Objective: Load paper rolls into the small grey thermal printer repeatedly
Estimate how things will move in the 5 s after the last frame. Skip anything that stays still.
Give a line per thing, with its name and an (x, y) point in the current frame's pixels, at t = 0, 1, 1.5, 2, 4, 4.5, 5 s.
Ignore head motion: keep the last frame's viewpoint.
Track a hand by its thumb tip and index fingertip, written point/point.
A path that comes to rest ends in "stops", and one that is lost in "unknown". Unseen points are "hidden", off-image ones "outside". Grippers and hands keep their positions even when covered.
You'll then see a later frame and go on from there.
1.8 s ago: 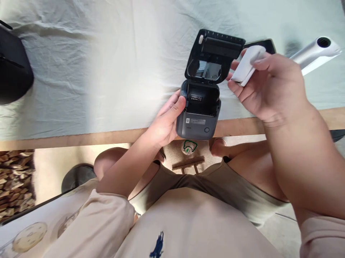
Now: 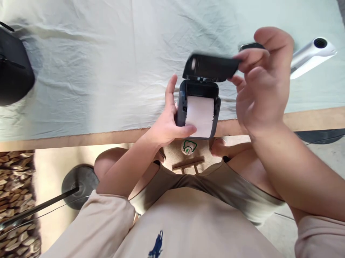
thin white paper roll with wide core: (309, 57) (309, 57) (309, 57) (309, 57) hidden hidden (241, 78)
white paper roll with narrow core: (200, 111) (195, 124) (191, 123) (201, 107) (231, 77) stops
left hand: (203, 124)/(171, 76) (174, 86)/(186, 86) (170, 88)/(183, 84) (183, 90)/(191, 85) (187, 93)/(188, 83) stops
right hand: (247, 81)/(246, 41) (197, 98)/(197, 81) (199, 118)/(201, 75) (231, 71)/(240, 75) unknown

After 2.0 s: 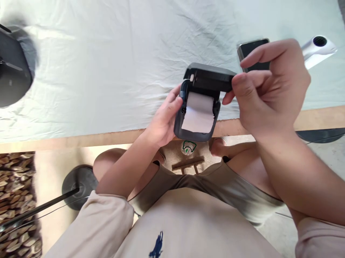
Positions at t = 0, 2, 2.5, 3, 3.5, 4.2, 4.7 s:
thin white paper roll with wide core: (314, 52) hidden hidden (239, 77) (203, 99) (199, 111) (191, 133)
white paper roll with narrow core: (199, 108) (230, 76) stops
left hand: (181, 90)/(190, 85) (185, 93)/(187, 83) (186, 95)/(187, 83) (185, 94)/(185, 83) (187, 95)/(186, 82) (198, 127)/(169, 77) (192, 110)/(179, 78)

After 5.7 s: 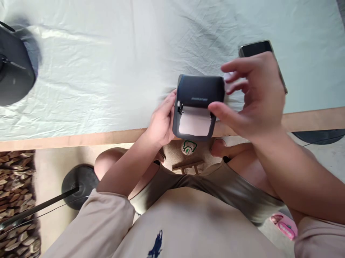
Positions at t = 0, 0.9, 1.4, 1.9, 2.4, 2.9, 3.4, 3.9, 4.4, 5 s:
thin white paper roll with wide core: (195, 119) (206, 111) (305, 36) (310, 48) (313, 57) stops
white paper roll with narrow core: (231, 77) (231, 77) (231, 77) (231, 77) (231, 75) (261, 53) (276, 47) (211, 98) (196, 107) (199, 111)
left hand: (174, 91)/(187, 94) (197, 101)/(196, 89) (188, 93)/(192, 95) (189, 95)/(193, 92) (188, 93)/(194, 92) (190, 95)/(192, 93) (187, 95)/(192, 94) (193, 96)/(192, 88) (185, 91)/(188, 91) (199, 116)/(176, 77)
right hand: (208, 107)/(215, 77) (208, 111)/(202, 100) (275, 56)/(282, 36) unknown

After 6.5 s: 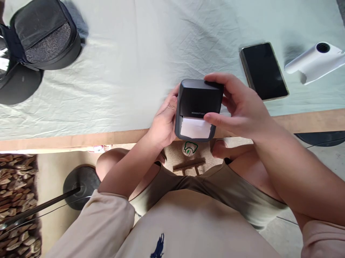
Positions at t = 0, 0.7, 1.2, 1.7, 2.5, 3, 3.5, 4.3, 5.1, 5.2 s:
thin white paper roll with wide core: (312, 61) (312, 61) (312, 61) (312, 61) (312, 61) (294, 63) (261, 67) (198, 108) (201, 112) (201, 113)
white paper roll with narrow core: (196, 128) (200, 115) (204, 112) (260, 69) (242, 76) stops
left hand: (178, 87)/(188, 87) (187, 90)/(196, 91) (194, 95)/(197, 89) (190, 94)/(195, 93) (191, 94)/(195, 94) (190, 95)/(194, 95) (190, 95)/(194, 92) (195, 98)/(191, 94) (200, 114)/(181, 82) (199, 115)/(181, 82)
right hand: (199, 118)/(196, 82) (211, 98)/(221, 86) (210, 111)/(206, 102) (247, 85)/(252, 57) (252, 71)/(257, 46) unknown

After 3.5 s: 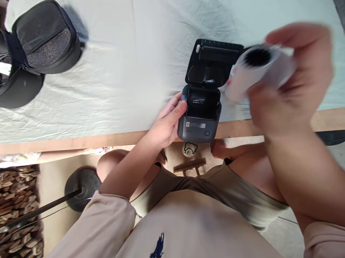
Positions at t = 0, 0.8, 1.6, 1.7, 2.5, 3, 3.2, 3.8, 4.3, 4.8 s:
small grey thermal printer: (199, 113) (197, 111) (198, 112) (199, 112) (198, 112) (197, 112) (197, 105) (195, 106) (194, 107) (198, 107)
thin white paper roll with wide core: (253, 72) (195, 110) (198, 114) (199, 115) (197, 129) (196, 128) (195, 121) (192, 125) (191, 119) (198, 104)
left hand: (188, 96)/(193, 94) (193, 100)/(190, 95) (198, 116)/(180, 84) (198, 117)/(179, 83) (192, 101)/(184, 86) (186, 93)/(191, 92) (172, 91)/(189, 98) (174, 91)/(185, 98) (176, 84)/(200, 95) (180, 86)/(197, 97)
right hand: (255, 84)/(258, 40) (193, 125)/(199, 124) (232, 90)/(239, 48) (239, 84)/(240, 49) (194, 117)/(196, 84) (192, 112)/(196, 84) (193, 105)/(198, 79) (198, 121)/(197, 66) (198, 113)/(211, 69) (221, 81)/(224, 78)

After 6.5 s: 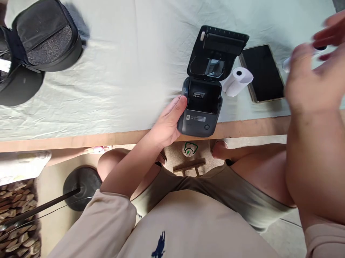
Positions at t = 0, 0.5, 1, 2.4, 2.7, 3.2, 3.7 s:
white paper roll with narrow core: (237, 81) (235, 75) (269, 62) (197, 103) (198, 104) (199, 105) (200, 110)
left hand: (185, 90)/(195, 101) (190, 88)/(196, 98) (192, 89)/(195, 98) (200, 105)/(191, 100) (201, 114)/(191, 98) (200, 121)/(191, 95) (202, 122)/(190, 95)
right hand: (260, 47)/(276, 29) (222, 88)/(228, 58) (252, 80)/(256, 31) (191, 122)/(195, 117) (218, 97)/(221, 84) (217, 95)/(232, 48) (228, 95)/(236, 44)

